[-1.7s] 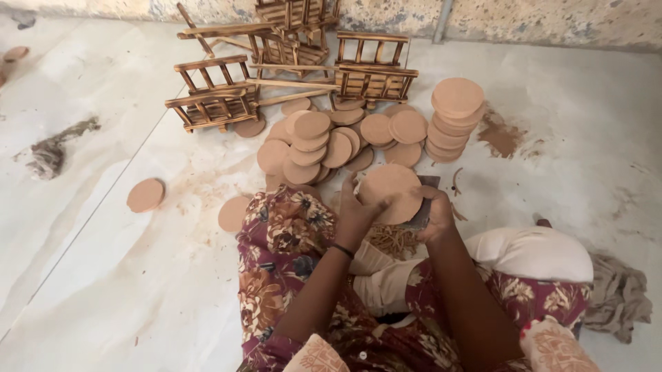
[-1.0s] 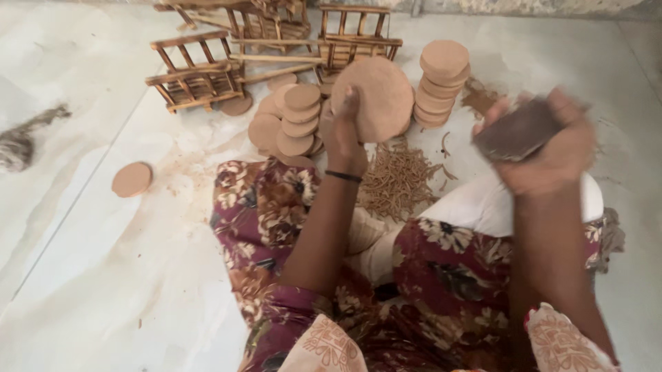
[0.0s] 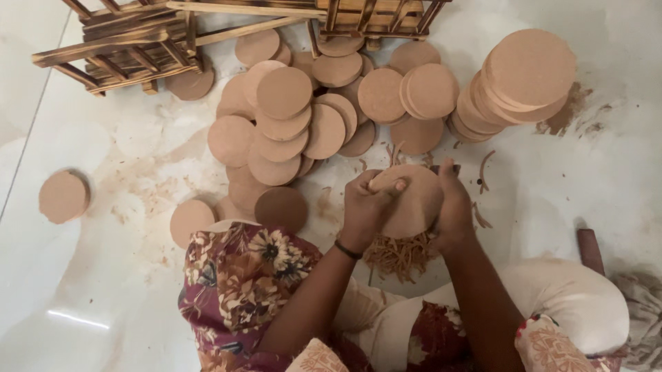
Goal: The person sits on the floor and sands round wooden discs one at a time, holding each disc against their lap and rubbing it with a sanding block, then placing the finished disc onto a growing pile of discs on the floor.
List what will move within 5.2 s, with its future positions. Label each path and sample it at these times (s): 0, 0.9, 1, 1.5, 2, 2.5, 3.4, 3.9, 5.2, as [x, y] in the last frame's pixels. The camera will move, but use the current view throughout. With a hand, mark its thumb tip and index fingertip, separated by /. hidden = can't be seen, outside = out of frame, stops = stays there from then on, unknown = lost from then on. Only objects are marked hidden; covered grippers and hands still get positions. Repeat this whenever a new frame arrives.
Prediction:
dark sanding block: [443, 176] [446, 191] [447, 192] [438, 194] [439, 185] [443, 180] [460, 177] [448, 175] [440, 194]
round wooden disc: [404, 200] [376, 187] [376, 188] [385, 202] [380, 194] [392, 201] [398, 204] [401, 209] [395, 194]
left hand: [403, 184]/[398, 184] [361, 167]/[367, 162] [365, 169]/[368, 165] [383, 185]/[380, 183] [376, 175]/[372, 177] [378, 176]/[377, 169] [400, 195]/[396, 185] [401, 199]/[396, 186] [388, 185]/[383, 172]
right hand: [450, 164]/[427, 170] [429, 179]/[435, 157] [431, 180]/[437, 159] [421, 204]/[432, 174] [428, 190]/[440, 163] [423, 186]/[430, 162] [449, 174]/[439, 163] [440, 177]/[428, 162] [431, 187]/[453, 168]

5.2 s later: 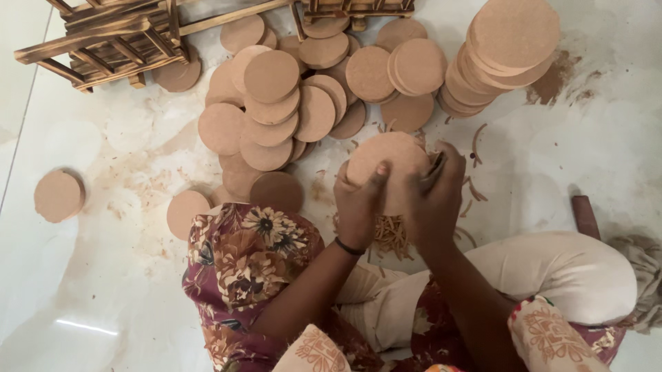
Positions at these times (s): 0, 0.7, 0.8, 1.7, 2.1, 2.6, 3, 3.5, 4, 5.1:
dark sanding block: [432, 168] [434, 162] [434, 170] [438, 161] [449, 163] [471, 157] [459, 172] [460, 177] [419, 196] [453, 164]
round wooden disc: [388, 172] [397, 195] [402, 192] [394, 167] [399, 177] [408, 183] [413, 188] [414, 192] [350, 128] [304, 45]
round wooden disc: [188, 214] [188, 214] [188, 214] [188, 214] [188, 214] [188, 214] [188, 214] [188, 214] [188, 214] [128, 197]
left hand: [380, 162]/[375, 151] [404, 192]/[395, 174] [406, 190]/[398, 172] [370, 156]/[365, 144] [397, 174]/[387, 156] [409, 188]/[401, 167] [416, 195]/[410, 171] [417, 203]/[411, 184] [342, 131]/[335, 121] [146, 191]/[156, 183]
right hand: [423, 161]/[444, 142] [423, 154]/[418, 147] [438, 140]/[413, 149] [415, 162]/[424, 134] [440, 153]/[448, 134] [458, 147]/[461, 129] [474, 132]/[446, 128] [471, 130]/[445, 129] [430, 150]/[407, 156] [436, 143]/[442, 131]

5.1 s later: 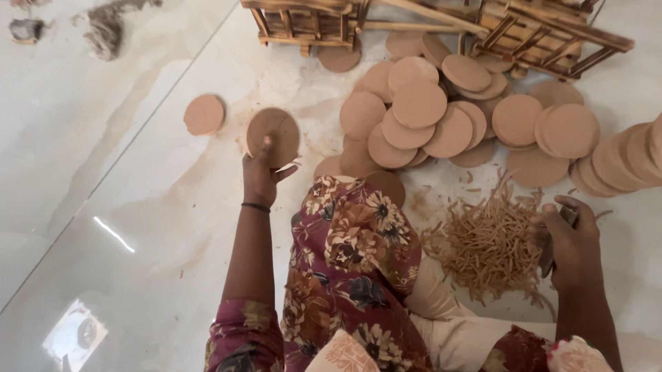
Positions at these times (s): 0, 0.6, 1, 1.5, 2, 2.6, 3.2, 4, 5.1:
dark sanding block: [556, 234] [587, 248] [551, 251] [549, 230] [541, 240] [537, 235] [515, 248] [489, 226] [482, 236]
round wooden disc: [273, 137] [541, 236] [520, 221] [507, 207] [504, 219] [500, 218] [495, 209] [425, 104] [426, 95]
round wooden disc: [339, 57] [339, 57] [339, 57] [339, 57] [339, 57] [339, 57] [339, 57] [339, 57] [361, 64]
left hand: [273, 140]/[277, 136] [518, 219]/[510, 203] [495, 212]/[489, 206] [481, 205]/[478, 193] [484, 202]/[482, 193] [485, 196]/[485, 200] [473, 187]/[474, 187] [431, 122]/[425, 123] [344, 77]/[343, 67]
right hand: [549, 207]/[556, 199] [596, 250]/[599, 222] [570, 222]/[547, 208] [525, 221]/[533, 199] [525, 229]/[539, 217] [515, 229]/[530, 211] [497, 235]/[516, 216] [466, 230]/[476, 211] [462, 237]/[480, 215]

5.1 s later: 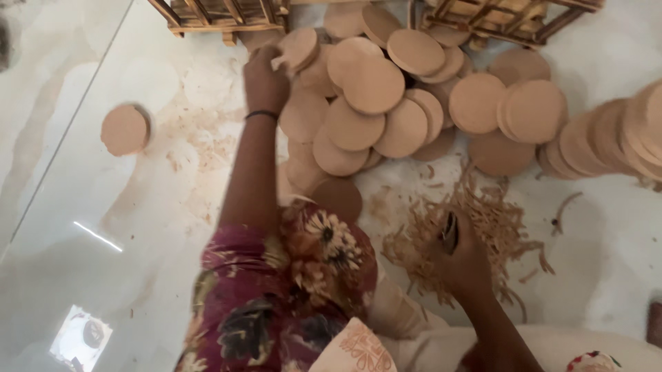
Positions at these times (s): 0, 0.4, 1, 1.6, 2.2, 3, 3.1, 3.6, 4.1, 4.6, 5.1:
dark sanding block: [449, 231] [461, 247] [453, 261] [524, 235] [506, 233] [501, 229] [508, 226] [529, 225] [520, 243] [517, 235] [510, 221]
round wooden disc: [259, 41] [271, 52] [265, 61] [371, 187] [455, 211] [467, 241] [470, 239] [468, 227] [476, 236] [478, 243] [472, 234]
left hand: [285, 64]/[281, 51] [281, 63]/[257, 33] [282, 64]/[235, 32] [337, 156]/[338, 169] [427, 196]/[434, 187] [456, 217]/[455, 209] [459, 215]/[457, 208] [464, 216]/[458, 199] [470, 223]/[467, 206] stops
right hand: [429, 236]/[447, 208] [440, 249]/[456, 231] [440, 265]/[453, 240] [520, 216]/[523, 201] [538, 198]/[502, 190] [509, 203]/[485, 200] [526, 203]/[492, 199] [500, 219]/[528, 197] [549, 210]/[501, 202] [550, 207]/[501, 202] [531, 214]/[493, 206]

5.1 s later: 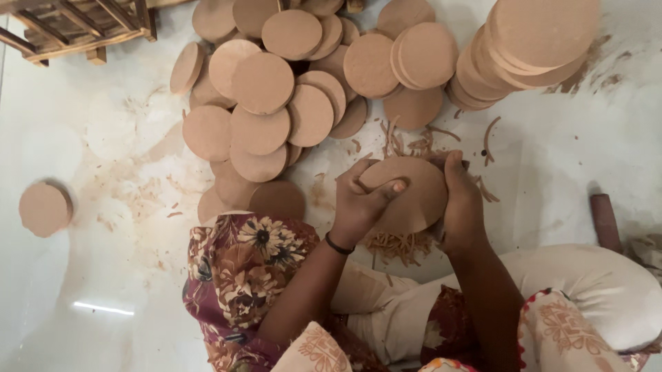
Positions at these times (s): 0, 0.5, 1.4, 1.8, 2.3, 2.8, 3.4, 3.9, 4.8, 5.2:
dark sanding block: [441, 167] [472, 169] [475, 160] [481, 157] [443, 188] [444, 170] [480, 167] [456, 186] [434, 170] [451, 178]
round wooden disc: [402, 194] [407, 176] [421, 182] [433, 186] [401, 195] [394, 184] [380, 166] [415, 205] [382, 158] [406, 195]
left hand: [404, 184]/[398, 171] [387, 178]/[392, 154] [439, 201]/[431, 161] [442, 194]/[436, 175] [397, 185]/[387, 167] [387, 169]/[381, 161] [378, 169]/[373, 156] [410, 204]/[409, 181] [384, 171]/[383, 154] [412, 205]/[409, 190]
right hand: [455, 155]/[422, 158] [444, 162]/[458, 138] [457, 155]/[461, 146] [457, 152]/[469, 142] [432, 150]/[421, 149] [422, 172]/[432, 145] [458, 163]/[478, 133] [466, 149]/[421, 164] [418, 174]/[430, 146] [433, 171]/[443, 151]

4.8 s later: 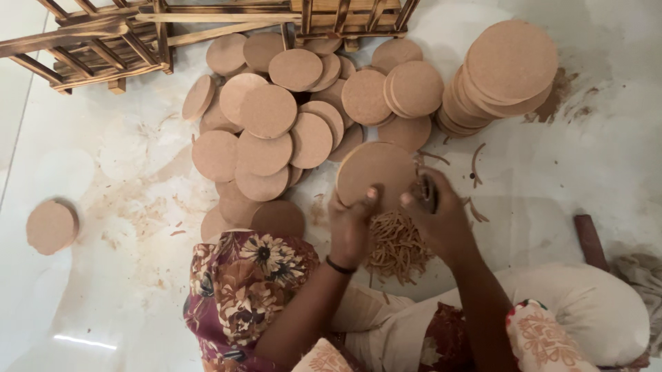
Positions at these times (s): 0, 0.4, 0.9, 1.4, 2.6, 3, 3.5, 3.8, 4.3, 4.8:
dark sanding block: [426, 191] [441, 198] [452, 198] [449, 220] [444, 204] [444, 190] [417, 187] [427, 184] [466, 179] [439, 181]
round wooden disc: [376, 178] [400, 212] [398, 212] [393, 209] [395, 209] [390, 201] [271, 100] stops
rough-edged wooden disc: [52, 226] [52, 226] [52, 226] [52, 226] [52, 226] [52, 226] [52, 226] [52, 226] [55, 224] [139, 218]
left hand: [379, 191]/[378, 176] [406, 223]/[403, 210] [398, 227]/[390, 217] [394, 222]/[386, 213] [386, 197]/[384, 183] [361, 180]/[372, 185] [261, 125]/[258, 122] [185, 189]/[153, 186] [109, 210]/[46, 222] [181, 217]/[155, 217]
right hand: [411, 195]/[421, 169] [424, 191]/[433, 173] [434, 196]/[446, 163] [431, 208]/[445, 179] [428, 190]/[433, 172] [441, 184]/[431, 170] [402, 188]/[404, 174] [409, 187]/[417, 176] [445, 182]/[457, 174] [422, 185]/[436, 169]

